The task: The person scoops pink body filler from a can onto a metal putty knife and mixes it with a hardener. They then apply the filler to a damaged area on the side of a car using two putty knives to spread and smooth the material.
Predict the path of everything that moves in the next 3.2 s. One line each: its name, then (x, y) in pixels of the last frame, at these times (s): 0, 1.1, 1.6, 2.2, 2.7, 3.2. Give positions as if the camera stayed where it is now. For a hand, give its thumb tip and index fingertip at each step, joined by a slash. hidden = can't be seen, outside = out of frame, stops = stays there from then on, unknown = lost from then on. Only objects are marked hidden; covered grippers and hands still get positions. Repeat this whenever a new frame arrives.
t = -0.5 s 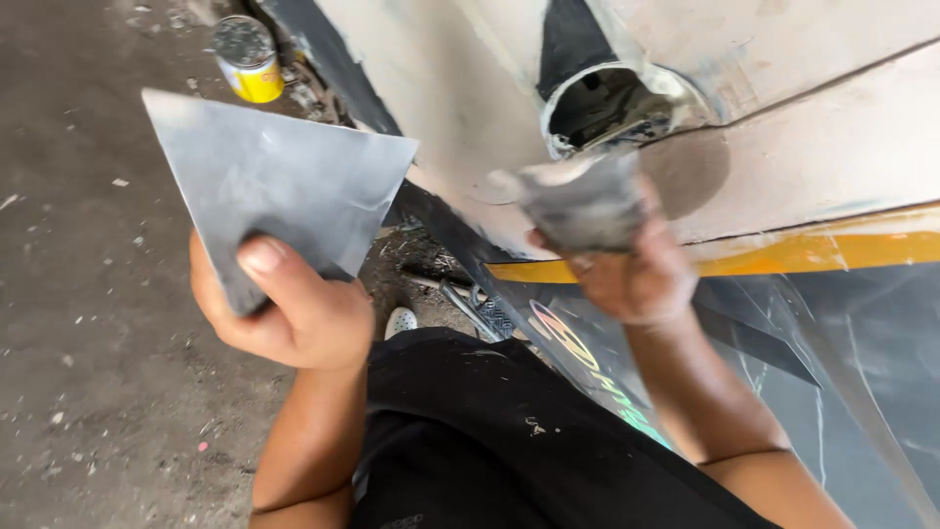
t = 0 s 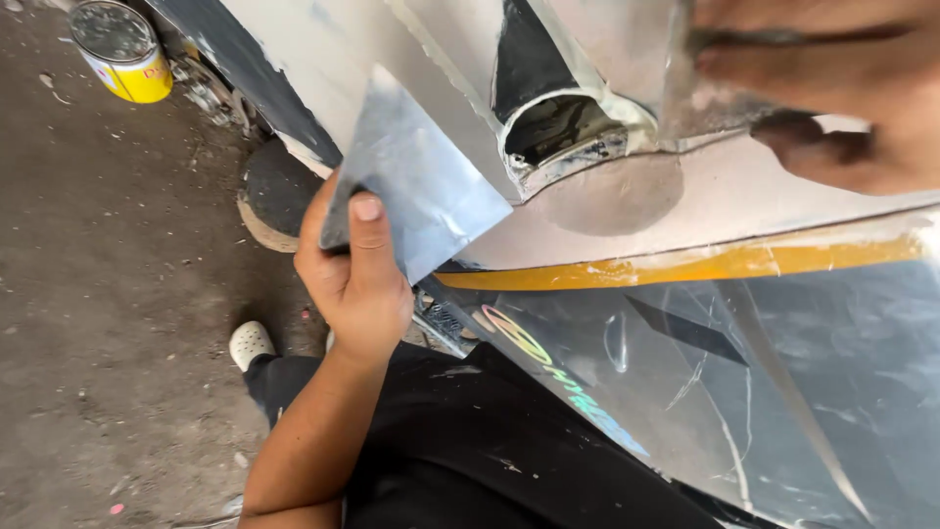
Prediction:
large triangular metal putty knife: (411, 184) (421, 159) (442, 164) (464, 208) outside hidden
filler-smeared metal putty knife: hidden (633, 28) (678, 22) (630, 182) (82, 141) outside
left hand: (361, 210)/(358, 172) (385, 183)/(388, 148) (405, 184)/(410, 149) (405, 197)/(427, 181) outside unknown

